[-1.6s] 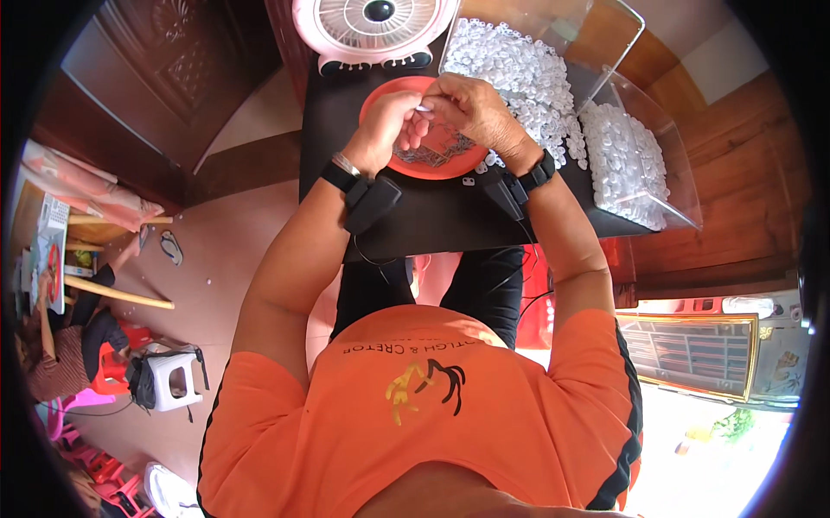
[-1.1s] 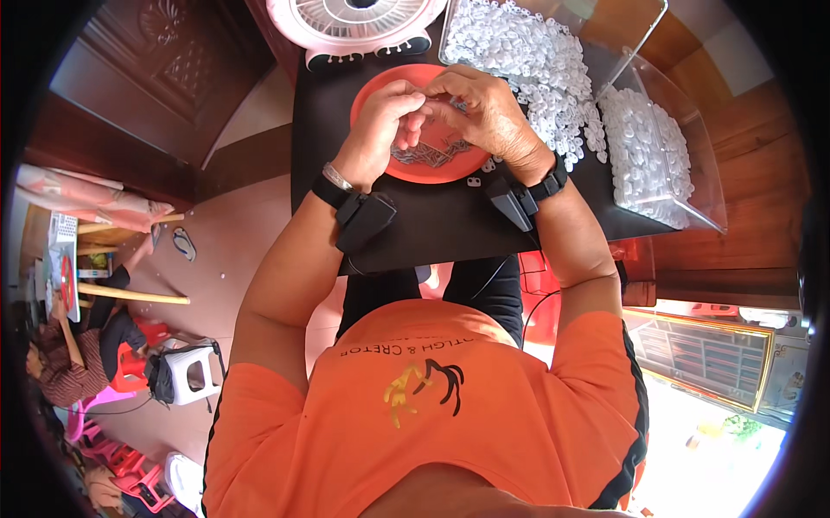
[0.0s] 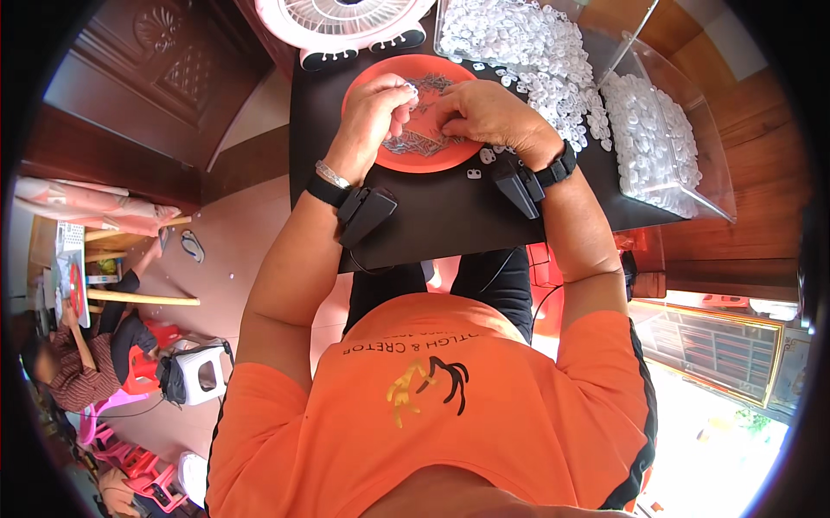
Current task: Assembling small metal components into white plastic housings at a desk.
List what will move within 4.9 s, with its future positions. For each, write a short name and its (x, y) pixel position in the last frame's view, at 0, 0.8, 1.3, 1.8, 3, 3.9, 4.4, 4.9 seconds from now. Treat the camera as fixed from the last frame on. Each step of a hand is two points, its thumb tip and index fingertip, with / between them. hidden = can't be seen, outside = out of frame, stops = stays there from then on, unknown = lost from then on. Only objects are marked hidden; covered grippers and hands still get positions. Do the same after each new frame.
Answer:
white plastic housing insert: (411, 91) (403, 85) (358, 68) (365, 71) (421, 92) (426, 100) (425, 101) (412, 88)
left hand: (408, 88)/(414, 103) (399, 82)/(409, 95) (357, 67)/(363, 70) (365, 71)/(372, 74) (420, 90)/(426, 107) (425, 100)/(425, 116) (422, 98)/(424, 113) (408, 88)/(414, 105)
right hand: (452, 131)/(444, 122) (438, 121)/(432, 116) (423, 117)/(416, 109) (415, 118)/(412, 111) (433, 78)/(432, 90) (431, 87)/(435, 98) (424, 91)/(428, 97) (506, 70)/(508, 68)

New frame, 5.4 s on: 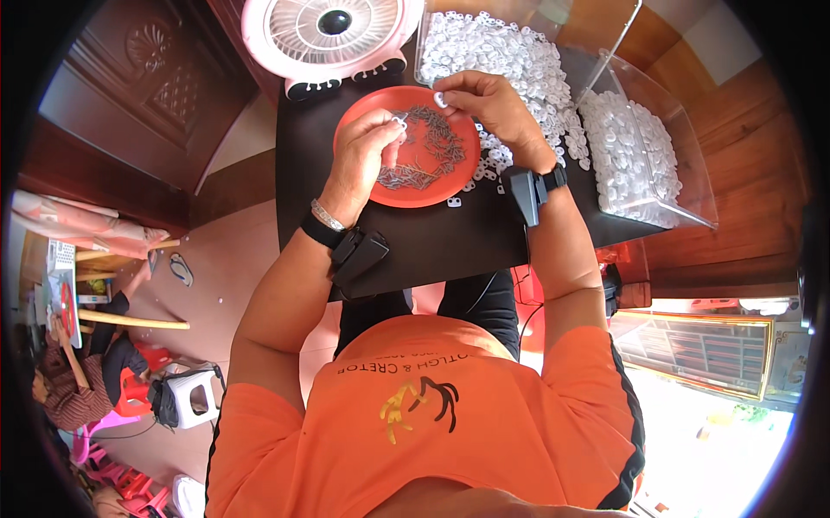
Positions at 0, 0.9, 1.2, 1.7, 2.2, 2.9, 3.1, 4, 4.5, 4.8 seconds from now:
white plastic housing insert: (401, 123) (399, 123) (401, 126) (402, 130) (402, 124) hidden hidden (392, 134) (393, 137) (397, 141)
white oval plastic housing: (441, 100) (415, 113) (412, 114) (411, 116) (408, 126) stops
left hand: (397, 121)/(401, 140) (394, 119)/(399, 136) (398, 122)/(399, 140) (398, 125)/(399, 142) (401, 124)/(405, 141) (388, 118)/(400, 130) (388, 117)/(400, 128) (377, 112)/(395, 126) (384, 118)/(396, 130) (393, 124)/(394, 143)
right hand: (445, 98)/(438, 91) (422, 106)/(408, 104) (419, 107)/(408, 106) (416, 109)/(406, 109) (411, 117)/(400, 114) (400, 141)/(392, 113) (399, 139)/(392, 108) (404, 139)/(399, 113) (407, 136)/(394, 116) (408, 140)/(397, 124)

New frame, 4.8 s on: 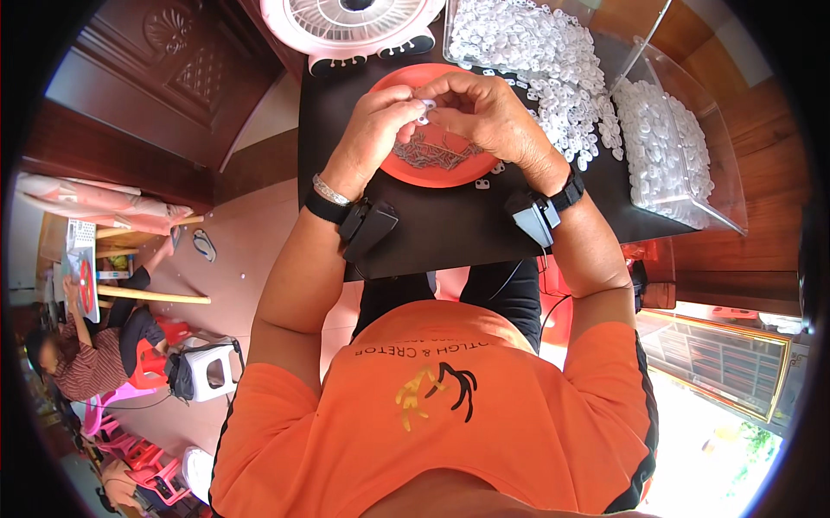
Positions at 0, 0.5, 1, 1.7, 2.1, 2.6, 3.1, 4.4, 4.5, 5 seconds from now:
white plastic housing insert: (423, 119) (421, 114) (423, 111) (422, 102) (421, 106) hidden hidden hidden hidden hidden
white oval plastic housing: (428, 104) (421, 94) (419, 97) (419, 90) (419, 94) (417, 98) (420, 100) (407, 88) (406, 88) (417, 93)
thin wooden toothpick: (441, 149) (441, 149) (441, 149) (441, 149) (441, 149) (441, 149) (441, 149) (422, 106) (421, 104) (429, 97)
left hand: (419, 101)/(420, 121) (410, 94)/(422, 106) (407, 92)/(419, 109) (412, 93)/(422, 110) (412, 96)/(418, 114) (409, 102)/(415, 117) (413, 97)/(421, 117) (403, 87)/(402, 108) (402, 87)/(402, 108) (406, 91)/(413, 114)
right hand: (434, 119)/(422, 102) (430, 112)/(423, 92) (432, 109)/(425, 91) (433, 99)/(422, 82) (431, 104)/(418, 83) (431, 106)/(414, 88) (429, 118)/(415, 92) (439, 116)/(442, 108) (440, 113)/(442, 106) (441, 102)/(443, 95)

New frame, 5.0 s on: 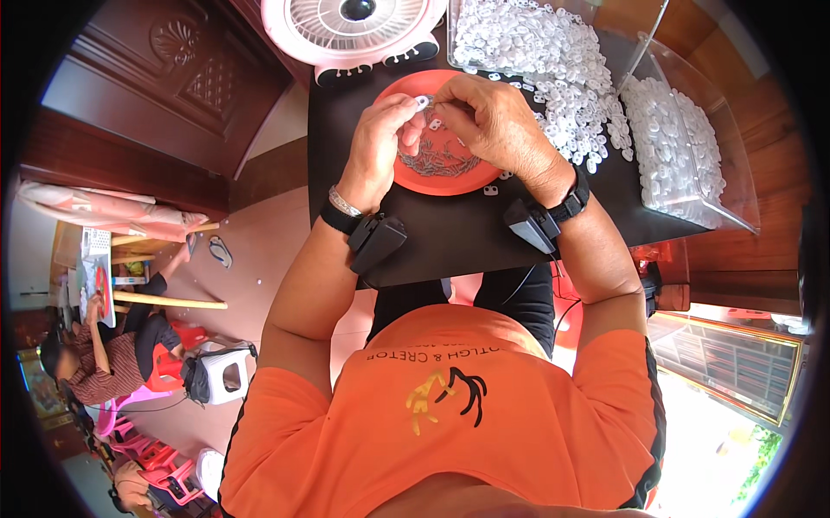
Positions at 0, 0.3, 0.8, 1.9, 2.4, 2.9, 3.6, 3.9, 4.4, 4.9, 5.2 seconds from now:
white oval plastic housing: (421, 101) (417, 101) (417, 102) (421, 105) (413, 96) (425, 102) (442, 143) stops
thin wooden toothpick: (433, 105) (430, 105) (430, 107) (419, 122) (441, 141) hidden hidden hidden hidden hidden hidden
left hand: (410, 99)/(419, 123) (407, 101)/(415, 117) (406, 100)/(416, 120) (410, 103)/(417, 124) (406, 97)/(412, 114) (417, 101)/(429, 117) (433, 113)/(437, 120) (434, 115)/(436, 120) (418, 106)/(422, 118) stops
right hand: (445, 109)/(447, 103) (449, 109)/(452, 102) (451, 110)/(453, 102) (442, 119)/(437, 116) (457, 132)/(455, 131) (435, 121)/(441, 112) (439, 107)/(447, 114) (440, 107)/(446, 115) (465, 140)/(458, 130) (467, 138)/(465, 128) (468, 138)/(465, 131)

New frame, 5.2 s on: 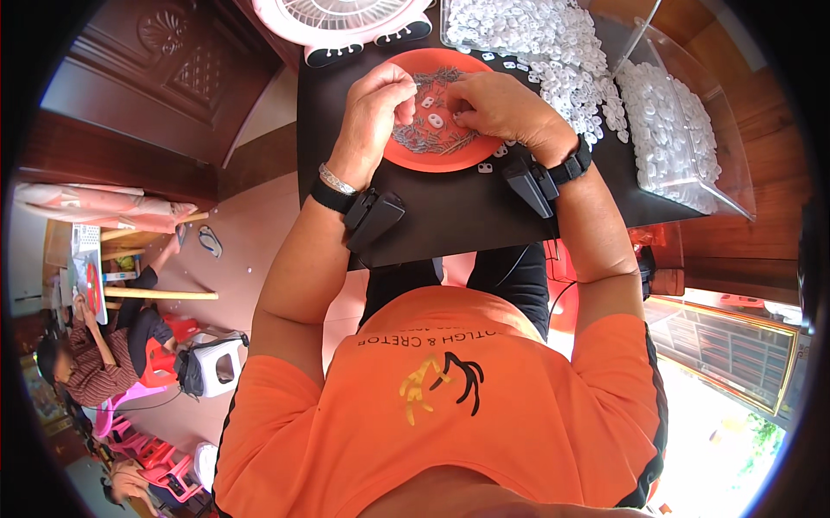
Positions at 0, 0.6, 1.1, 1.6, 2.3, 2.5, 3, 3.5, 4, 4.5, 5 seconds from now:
white plastic housing insert: hidden (436, 90) (429, 89) (421, 89) (414, 81) (416, 84) (428, 88) (431, 91) (433, 95) (435, 98) (392, 73)
small metal pin: hidden hidden hidden (423, 79) (418, 77) (419, 80) (429, 79) (433, 81) (433, 84) (431, 82) (396, 65)
left hand: (410, 83)/(414, 94) (418, 88)/(423, 96) (412, 85)/(418, 93) (412, 81)/(418, 86) (412, 82)/(421, 98) (411, 83)/(418, 100) (423, 86)/(428, 102) (426, 89)/(431, 106) (430, 92)/(429, 109) (433, 93)/(432, 113) (389, 71)/(396, 85)
right hand: (462, 116)/(459, 109) (449, 91)/(442, 83) (430, 94)/(425, 89) (430, 85)/(430, 84) (427, 83)/(431, 81) (431, 83)/(433, 85) (441, 73)/(449, 83) (445, 82)/(445, 85) (444, 87)/(448, 85) (442, 93)/(443, 91) (438, 101)/(437, 94)

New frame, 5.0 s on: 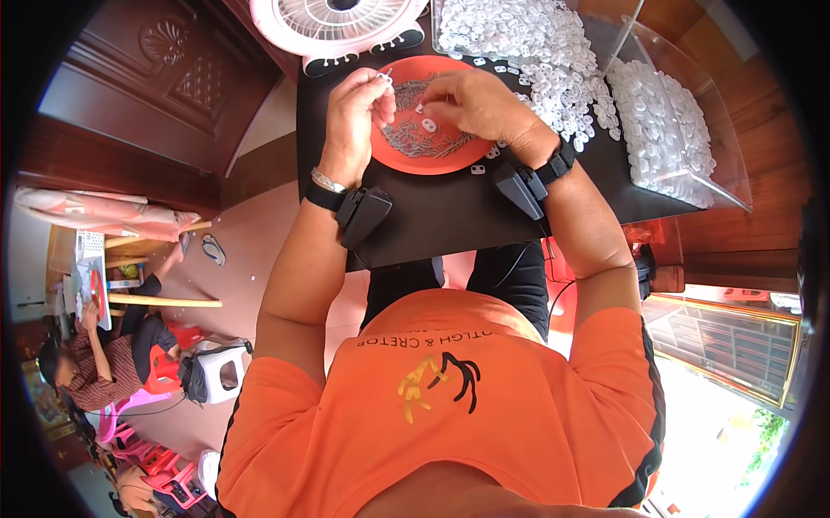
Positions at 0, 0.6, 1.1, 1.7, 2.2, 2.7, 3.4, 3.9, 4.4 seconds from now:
white plastic housing insert: (385, 80) (387, 79) (391, 80) (396, 83) (403, 84) (410, 88) stops
white oval plastic housing: (428, 124) (420, 100) (413, 91) (418, 82) (422, 76) (422, 73) (422, 77) (417, 80) (411, 83)
small metal pin: (389, 73) (392, 71) (395, 73) (400, 75) (407, 76) (414, 82) (416, 85) (417, 86) hidden
left hand: (382, 78)/(389, 92) (384, 79)/(391, 92) (384, 77)/(392, 91) (386, 81)/(396, 94) (396, 83)/(405, 95) (406, 88)/(414, 104) stops
right hand: (430, 105)/(430, 99) (425, 102)/(420, 93) (419, 96)/(411, 83) (416, 93)/(408, 89) (427, 78)/(418, 74) stops

